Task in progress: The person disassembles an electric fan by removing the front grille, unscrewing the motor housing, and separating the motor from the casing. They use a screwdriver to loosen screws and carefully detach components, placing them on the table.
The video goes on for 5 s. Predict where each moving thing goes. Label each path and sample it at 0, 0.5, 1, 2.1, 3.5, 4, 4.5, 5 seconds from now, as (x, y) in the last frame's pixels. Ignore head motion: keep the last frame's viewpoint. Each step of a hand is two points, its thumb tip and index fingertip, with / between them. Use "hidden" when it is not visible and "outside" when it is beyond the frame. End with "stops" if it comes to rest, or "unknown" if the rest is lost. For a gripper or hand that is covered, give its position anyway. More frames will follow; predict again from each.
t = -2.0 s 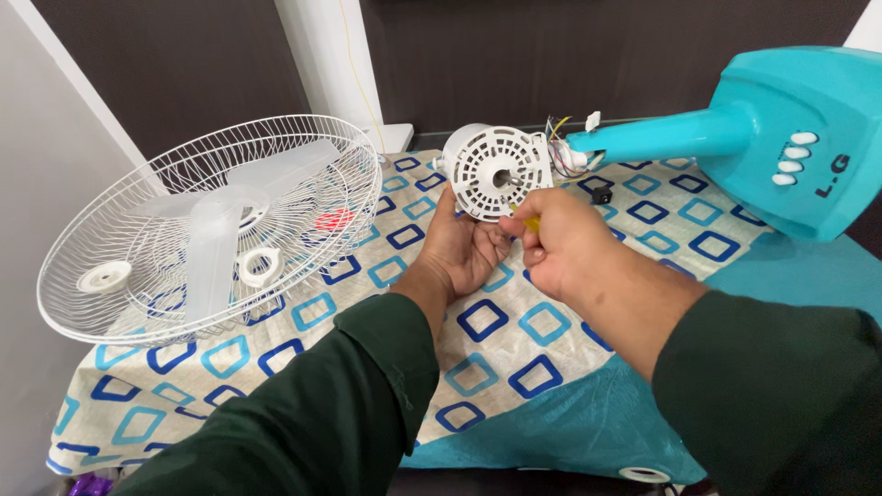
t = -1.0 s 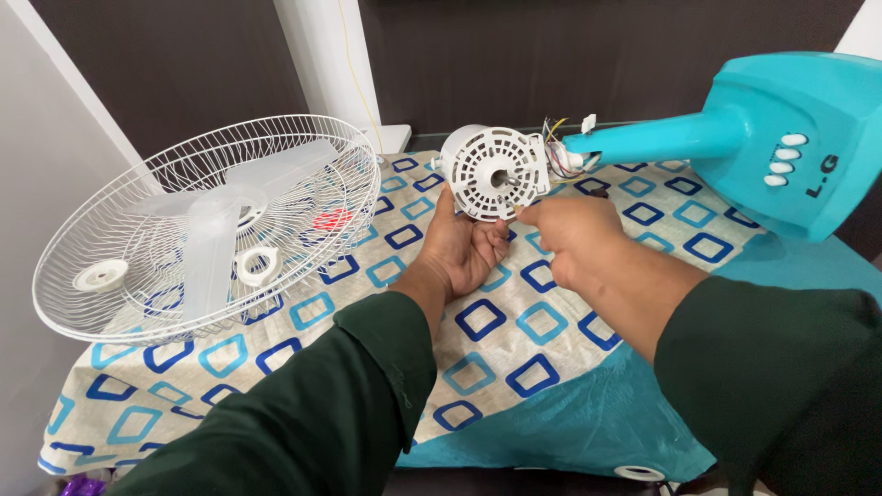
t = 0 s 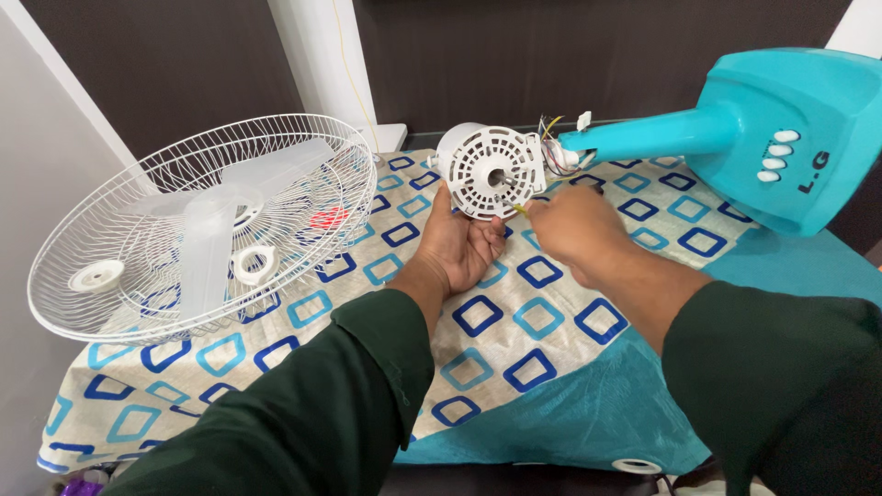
yellow screwdriver: (522, 209) (514, 203) (516, 200) (530, 226) (524, 226) (536, 211) (529, 248) (526, 242)
right hand: (527, 205)/(535, 229) (527, 210)/(523, 210) (526, 210)/(529, 209) (528, 236)/(527, 222) (517, 236)/(521, 220) (531, 223)/(534, 219) (518, 249)/(514, 242) (515, 239)/(508, 229)

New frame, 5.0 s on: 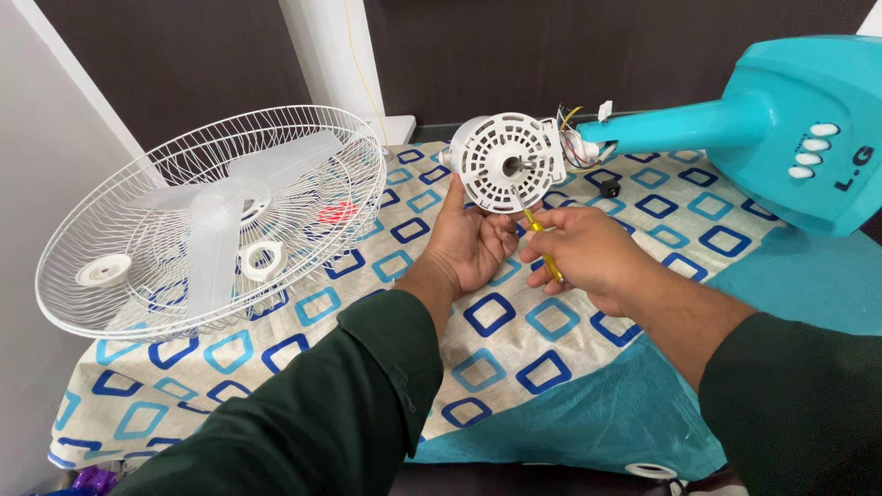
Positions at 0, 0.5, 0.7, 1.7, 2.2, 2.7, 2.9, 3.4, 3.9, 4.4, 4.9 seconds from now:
yellow screwdriver: (542, 241) (542, 214) (541, 194) (547, 186) (539, 185) (550, 196) (591, 212) (620, 225) (615, 233) (620, 231) (638, 210)
white fan motor housing: (489, 154) (490, 154) (491, 153) (492, 153) (492, 154) (494, 154) (493, 156) (507, 166) (505, 161) (526, 170) (516, 196)
white round vented motor cover: (509, 164) (509, 161) (509, 160) (510, 161) (510, 161) (513, 164) (514, 170) (520, 196) (523, 194) (542, 135) (529, 131)
left hand: (455, 170)/(515, 190) (455, 169)/(516, 194) (455, 168)/(514, 191) (456, 172)/(517, 196) (457, 170)/(511, 196) (459, 172)/(523, 196) (464, 174)/(523, 193) (466, 198)/(481, 219) (523, 246)/(539, 220) (536, 102)/(522, 114) (522, 81)/(516, 105)
right hand: (531, 238)/(524, 227) (550, 209)/(539, 226) (546, 199)/(562, 226) (537, 193)/(554, 188) (537, 176)/(561, 159) (551, 194)/(550, 183) (576, 207)/(586, 192) (607, 232)/(620, 238) (601, 235)/(612, 246) (608, 233)/(615, 248) (647, 229)/(654, 204)

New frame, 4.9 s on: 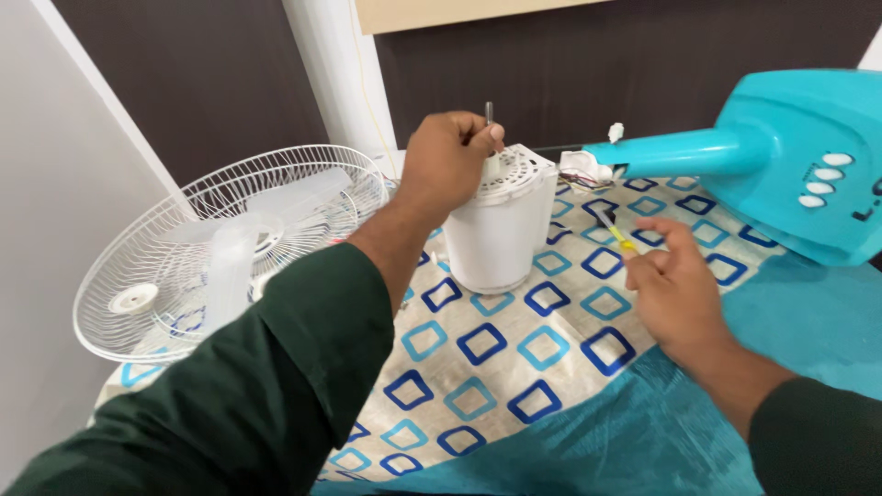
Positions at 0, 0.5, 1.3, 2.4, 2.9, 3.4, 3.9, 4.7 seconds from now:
yellow screwdriver: (622, 240) (616, 119) (537, 90) (503, 86) (511, 91) (502, 90) (506, 93) (581, 109)
left hand: (501, 127)/(498, 146) (472, 142)/(480, 129) (476, 142)/(484, 132) (514, 72)/(513, 63) (500, 71)/(532, 59) (528, 80)/(512, 78) (536, 91)/(502, 82) (512, 212)/(472, 149)
right hand: (631, 258)/(637, 234) (600, 138)/(600, 109) (520, 92)/(513, 111) (504, 115)/(499, 133) (502, 131)/(493, 142) (500, 127)/(491, 127) (511, 115)/(495, 124) (537, 137)/(537, 129)

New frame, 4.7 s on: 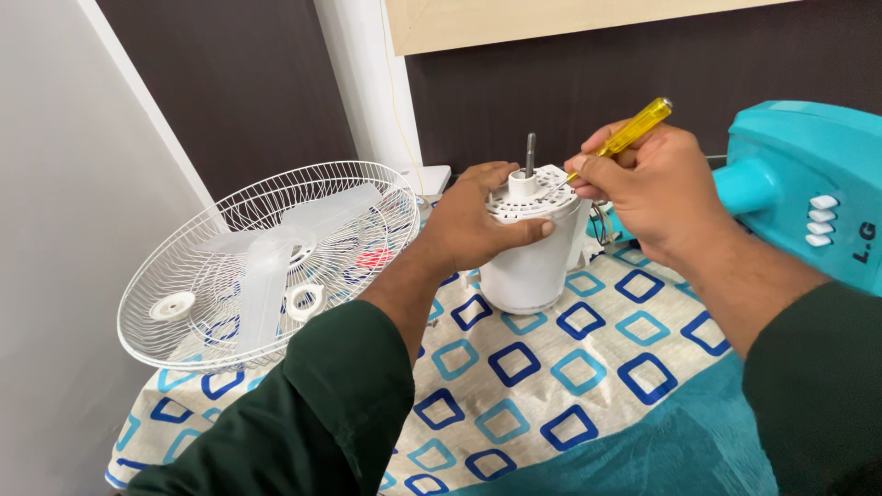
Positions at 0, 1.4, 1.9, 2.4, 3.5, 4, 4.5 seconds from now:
yellow screwdriver: (623, 136) (661, 226) (637, 273) (630, 203) (604, 215) (608, 224) (609, 226)
white round vented motor cover: (532, 196) (549, 186) (549, 183) (558, 190) (555, 188) (555, 197) (553, 202)
left hand: (548, 233)/(509, 169) (547, 192)/(527, 195) (539, 189)/(526, 197) (549, 196)/(514, 193) (527, 174)/(510, 180) (541, 212)/(553, 203) (545, 201)/(546, 200)
right hand: (577, 161)/(578, 154) (623, 204)/(612, 210) (611, 262)/(606, 270) (588, 198)/(611, 179) (559, 228)/(587, 193) (563, 236)/(592, 200) (561, 239)/(589, 201)

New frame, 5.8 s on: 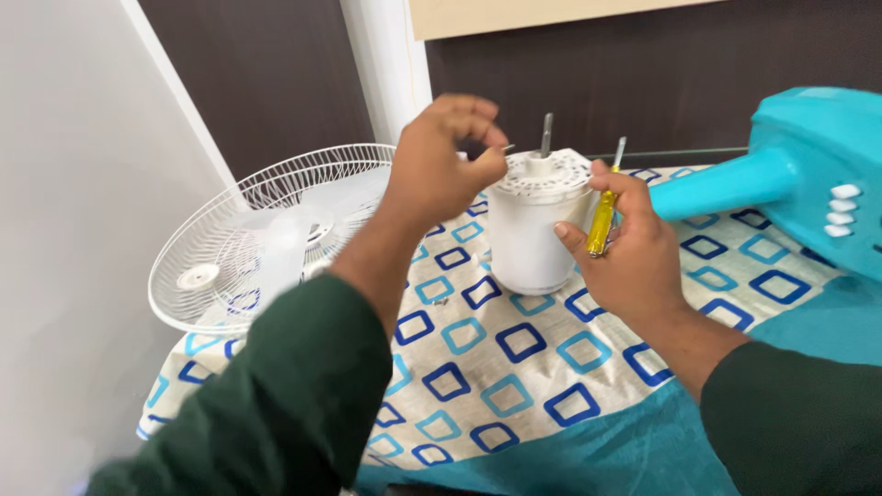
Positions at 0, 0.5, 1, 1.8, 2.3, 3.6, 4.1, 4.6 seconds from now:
yellow screwdriver: (604, 209) (600, 254) (624, 267) (655, 284) (659, 288) (668, 284) stops
white fan motor housing: (537, 231) (537, 233) (537, 233) (555, 199) (536, 243) (528, 245) (535, 249) (535, 249)
white round vented motor cover: (542, 174) (538, 175) (538, 175) (565, 181) (579, 265) (565, 266) (593, 291) (634, 304)
small metal screw: (506, 147) (431, 307) hidden hidden hidden hidden hidden hidden
left hand: (498, 157)/(497, 148) (429, 323)/(423, 320) (497, 285)/(455, 236) (575, 245)/(519, 139) (550, 303)/(571, 229) (537, 334)/(550, 220) (530, 327)/(540, 222) (537, 331)/(540, 221)
right hand: (557, 227)/(597, 181) (556, 265)/(603, 226) (608, 278)/(639, 263) (611, 296)/(649, 277) (622, 300)/(656, 276) (523, 282)/(599, 225) (557, 310)/(602, 241) (611, 306)/(649, 249)

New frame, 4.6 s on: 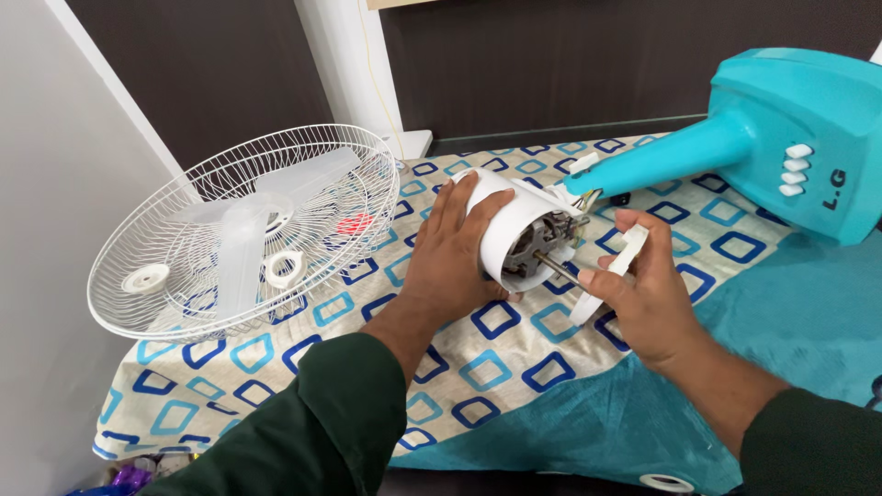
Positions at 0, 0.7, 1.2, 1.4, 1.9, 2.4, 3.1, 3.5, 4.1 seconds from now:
white fan motor housing: (509, 225) (513, 227) (498, 226) (487, 233) (487, 233) (496, 230) stops
white round vented motor cover: (609, 274) (656, 260) (652, 227) (610, 211) (350, 127) (308, 215) (308, 237) stops
left hand: (514, 309)/(511, 195) (505, 303)/(511, 191) (488, 289)/(482, 215) (522, 315)/(491, 239) (329, 182)/(324, 194) (275, 213)/(266, 224) (440, 232)/(407, 212) (452, 223)/(443, 239) (425, 228)/(443, 233)
right hand: (587, 277)/(621, 217) (684, 218)/(651, 203) (716, 188)/(666, 161) (678, 180)/(633, 147) (514, 253)/(568, 188) (550, 258)/(557, 264) (531, 264)/(535, 300) (534, 261)/(544, 297) (534, 259)/(547, 274)

